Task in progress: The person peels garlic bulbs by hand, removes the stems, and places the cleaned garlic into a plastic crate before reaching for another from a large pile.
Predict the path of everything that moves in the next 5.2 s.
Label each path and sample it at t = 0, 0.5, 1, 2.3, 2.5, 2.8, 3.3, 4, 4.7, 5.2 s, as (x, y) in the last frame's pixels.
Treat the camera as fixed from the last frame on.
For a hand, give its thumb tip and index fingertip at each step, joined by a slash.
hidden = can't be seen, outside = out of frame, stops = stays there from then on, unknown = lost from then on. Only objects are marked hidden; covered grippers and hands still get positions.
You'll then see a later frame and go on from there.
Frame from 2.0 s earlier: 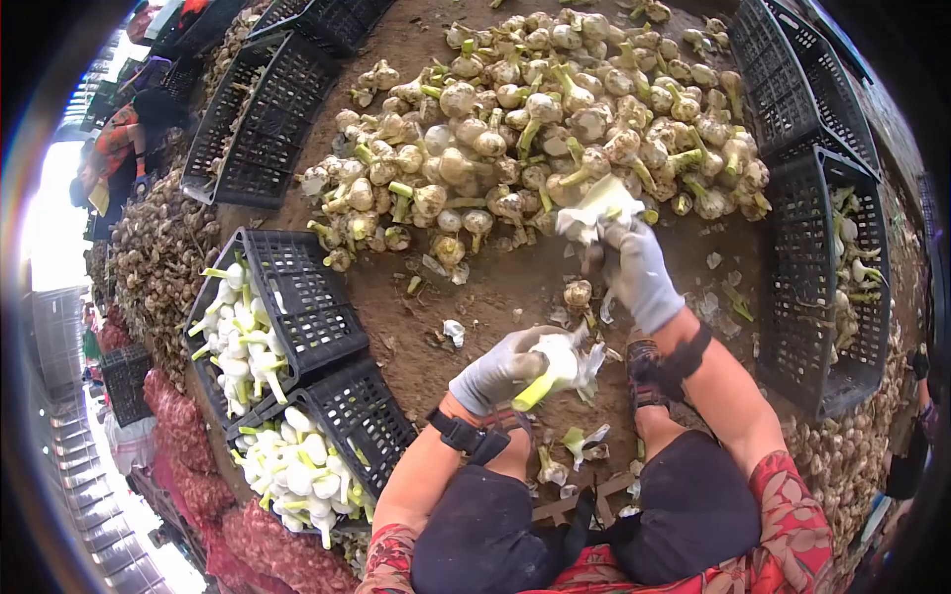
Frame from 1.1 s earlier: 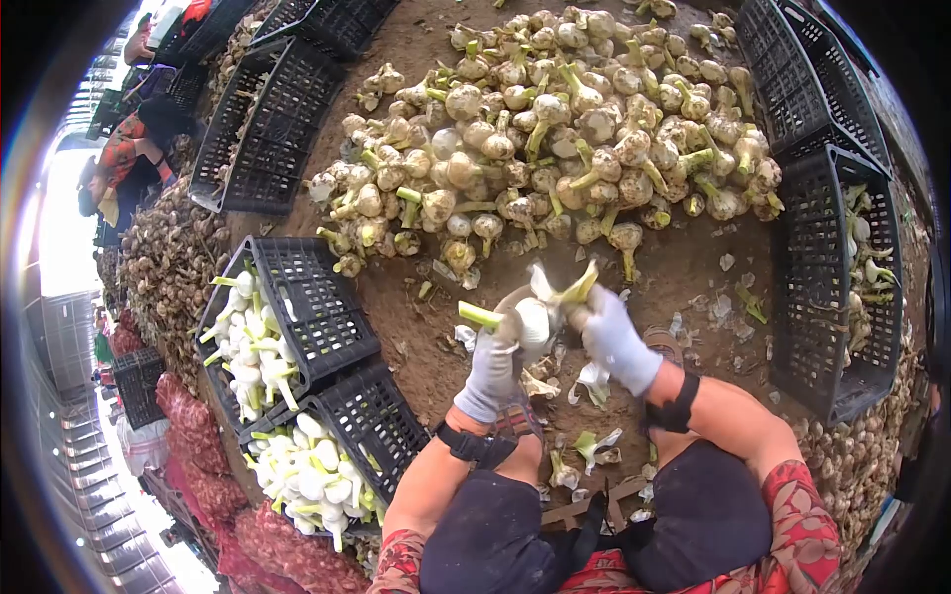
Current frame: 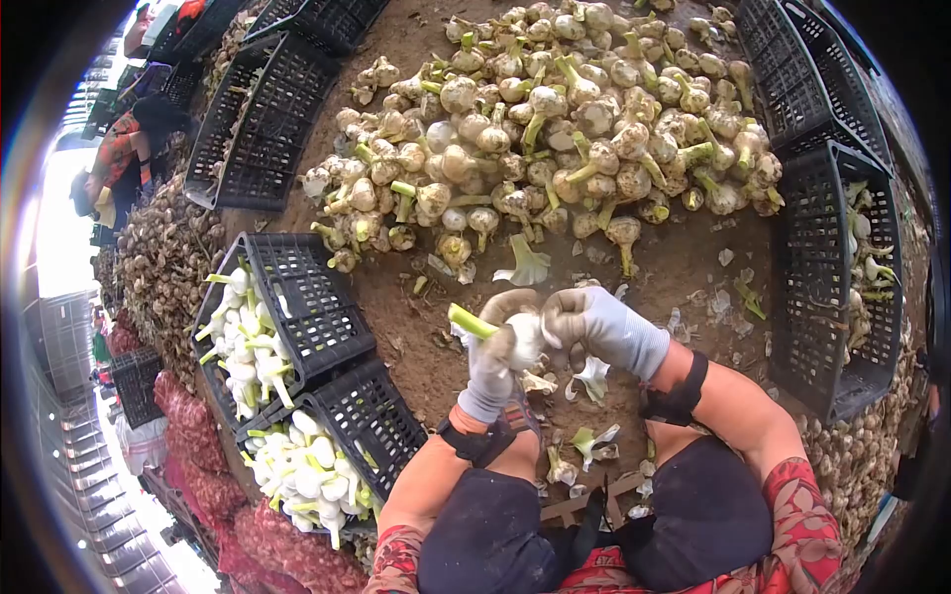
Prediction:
garlic bulb with green stem: (522, 339) (522, 324) (526, 314) (490, 340) (505, 346) (426, 370) hidden hidden hidden hidden
bunch of unpeeled garlic bulbs: (371, 205) (371, 205) (371, 205) (371, 205) (371, 205) (371, 205) (371, 205) (371, 205) (383, 189) (422, 239)
left hand: (511, 329)/(527, 295) (516, 323)/(506, 286) (500, 299)/(520, 275) (463, 303)/(485, 291) (493, 311)/(514, 297) (411, 338)/(412, 322) (303, 400)/(231, 392) (315, 163)/(298, 171) (350, 160)/(348, 159) (392, 204)/(396, 202)
right hand: (544, 320)/(544, 327) (559, 328)/(543, 301) (564, 293)/(558, 287) (599, 358)/(586, 331) (520, 369)/(510, 289) (567, 301)/(557, 301) (562, 337)/(559, 329) (612, 293)/(609, 285) (618, 280)/(617, 273) (614, 305)/(611, 299)

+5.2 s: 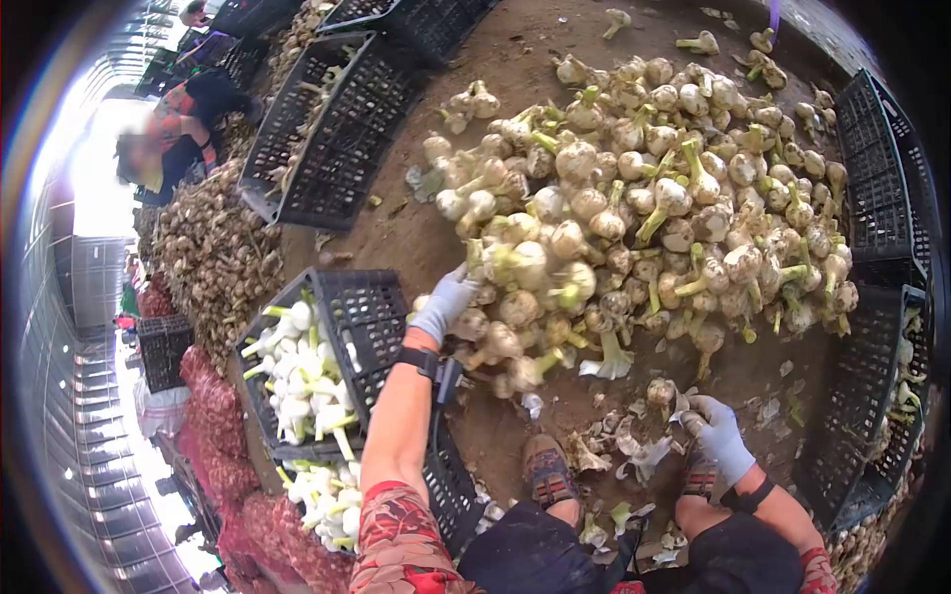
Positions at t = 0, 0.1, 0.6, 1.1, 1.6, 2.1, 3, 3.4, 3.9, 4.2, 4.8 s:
small garlic bulb with green stem: hidden hidden hidden hidden hidden hidden (636, 449) (656, 449) (618, 426) (611, 437) (595, 465)
bunch of unpeeled garlic bulbs: (508, 304) (514, 324) (540, 373) (540, 373) (581, 402) (544, 403) stops
left hand: (485, 268)/(486, 261) (492, 288)/(484, 276) (459, 314)/(429, 284) (427, 315)/(426, 306) (544, 353)/(532, 333) (575, 466)/(589, 452) (654, 474)/(625, 414) (663, 467)/(648, 421) (595, 410)/(641, 409) (621, 462)/(608, 400) (593, 487)/(607, 425)
right hand: (686, 415)/(683, 406) (681, 420)/(678, 410) (674, 436)/(671, 424) (680, 431)/(684, 416) (653, 429)/(659, 403) (648, 398)/(650, 368) (651, 435)/(644, 429) (676, 442)/(668, 439) (649, 449)/(639, 445) (625, 471)/(619, 466) (738, 417)/(749, 372)

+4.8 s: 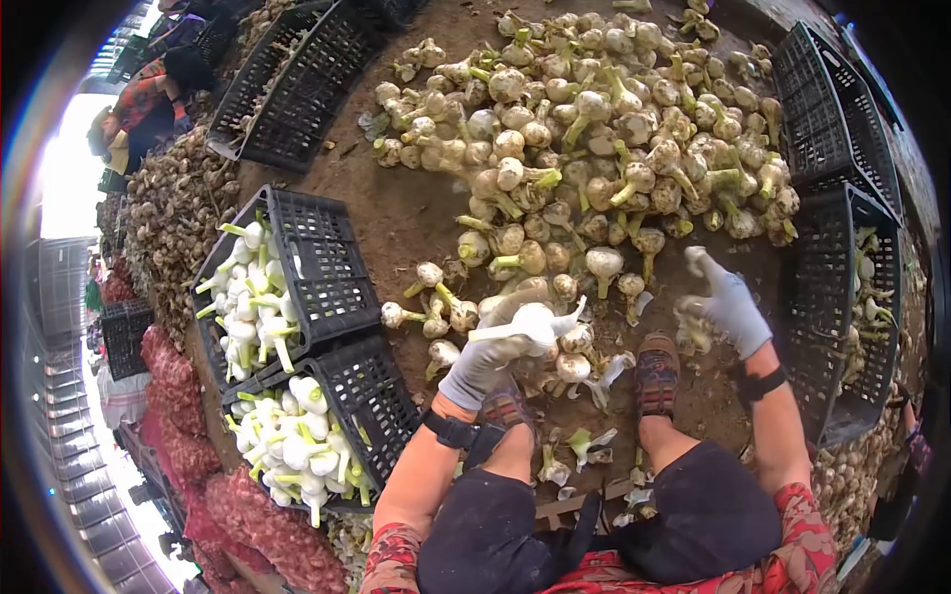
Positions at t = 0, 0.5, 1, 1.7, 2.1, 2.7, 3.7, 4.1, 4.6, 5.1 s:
small garlic bulb with green stem: (532, 325) (545, 342) (504, 343) (547, 359) (555, 361) (552, 355) (535, 357) (542, 368) (504, 362) (526, 363)
garlic bulb with pale stem: (603, 263) (603, 263) (602, 261) (548, 320) (563, 328) (548, 304) (576, 323) (576, 337) (525, 329) (559, 328)
left hand: (530, 340)/(542, 290) (537, 309)/(543, 283) (488, 314)/(514, 264) (563, 341)/(541, 288) (578, 347)/(547, 290) (554, 307)/(541, 276) (551, 319)/(568, 296) (546, 315)/(581, 324) (491, 314)/(525, 304) (528, 322)/(537, 306)
right hand: (687, 303)/(691, 257) (600, 306)/(600, 304) (608, 280)/(587, 254) (561, 317)/(566, 295) (576, 308)/(567, 302) (579, 317)/(571, 307) (604, 320)/(604, 309) (581, 373)/(576, 361) (676, 307)/(674, 285) (583, 327)/(587, 325)

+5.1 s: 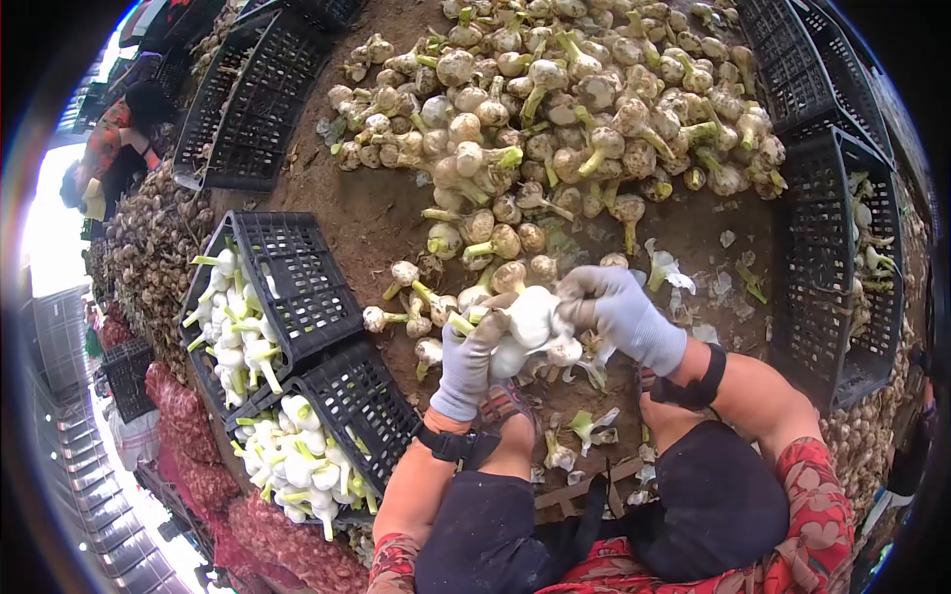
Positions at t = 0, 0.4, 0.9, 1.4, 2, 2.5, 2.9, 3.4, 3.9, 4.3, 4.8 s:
small garlic bulb with green stem: (505, 356) (462, 358) (350, 532) (366, 502) stops
garlic bulb with pale stem: (533, 316) (460, 308) (320, 514) (346, 509) stops
large garlic bulb with thick stem: hidden hidden hidden hidden (564, 326) (530, 291) (538, 295) (535, 308) (541, 315) (546, 335) (516, 338)
left hand: (499, 314)/(509, 295) (422, 317)/(460, 290) (329, 527)/(313, 526) (336, 530)/(296, 548) (563, 366)/(583, 345) (506, 237)/(534, 274) (559, 323)/(518, 253) (490, 285)/(550, 268) (547, 322)/(525, 253) (516, 309)/(546, 272) (490, 290)/(529, 286)
right hand: (558, 313)/(562, 310) (631, 348)/(627, 343) (614, 338)/(612, 327) (614, 345)/(613, 334) (648, 317)/(654, 301) (547, 282)/(536, 263) (539, 280)/(540, 269) (575, 280)/(570, 269) (551, 296)/(535, 284) (561, 309)/(545, 308) (570, 278)/(590, 223)

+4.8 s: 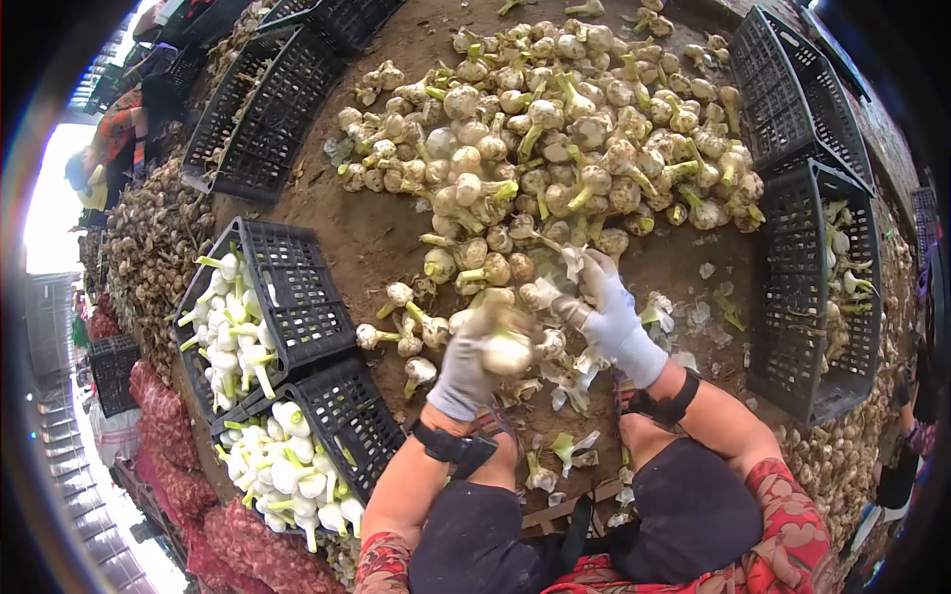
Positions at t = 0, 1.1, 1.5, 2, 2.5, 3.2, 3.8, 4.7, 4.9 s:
large garlic bulb with thick stem: (505, 353) (553, 362) (545, 371) (543, 372) (530, 352) (536, 330) (533, 333) (526, 332) (513, 330)
left hand: (484, 308)/(518, 308) (564, 327)/(556, 297) (553, 325)/(558, 309) (551, 326)/(558, 313) (520, 301)/(531, 294) (551, 348)/(525, 285) (552, 358)/(518, 285) (517, 352)/(521, 291) (487, 333)/(528, 297)
right hand: (556, 301)/(576, 253) (575, 310)/(525, 315) (573, 312)/(520, 315) (574, 315)/(518, 316) (554, 358)/(523, 308) (543, 320)/(538, 301) (550, 309)/(542, 308) (549, 317)/(540, 312) (554, 315)/(545, 303)

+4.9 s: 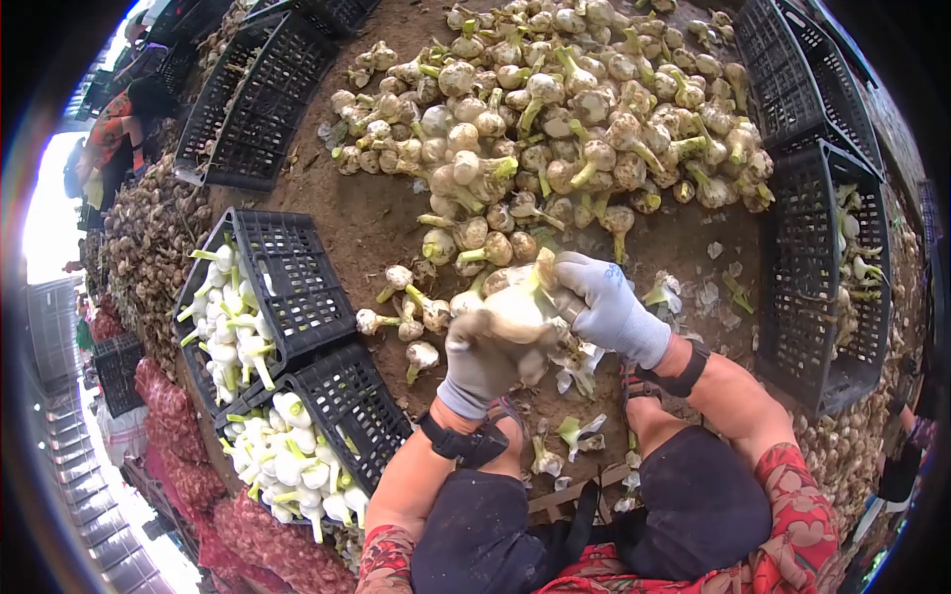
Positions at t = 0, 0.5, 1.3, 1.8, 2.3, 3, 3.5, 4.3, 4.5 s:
large garlic bulb with thick stem: (514, 313) (495, 289) (532, 320) (524, 317) (458, 324) (387, 320) (446, 344) (502, 361) (512, 361)
garlic bulb with long green stem: (497, 284) (497, 284) (497, 284) (497, 284) (497, 284) (497, 284) (487, 288) (485, 306) (503, 307)
left hand: (487, 318)/(530, 279) (487, 287)/(500, 268) (511, 297)/(521, 287) (503, 302)/(505, 278) (428, 312)/(438, 288) (366, 300)/(363, 285) (432, 310)/(432, 294) (507, 321)/(487, 278) (491, 310)/(503, 281)
right hand: (558, 298)/(548, 285) (534, 305)/(527, 295) (563, 351)/(554, 280) (551, 299)/(547, 293) (622, 307)/(621, 288) (567, 445)/(552, 440) (513, 309)/(501, 305) (518, 286)/(502, 277) (535, 291)/(520, 278)

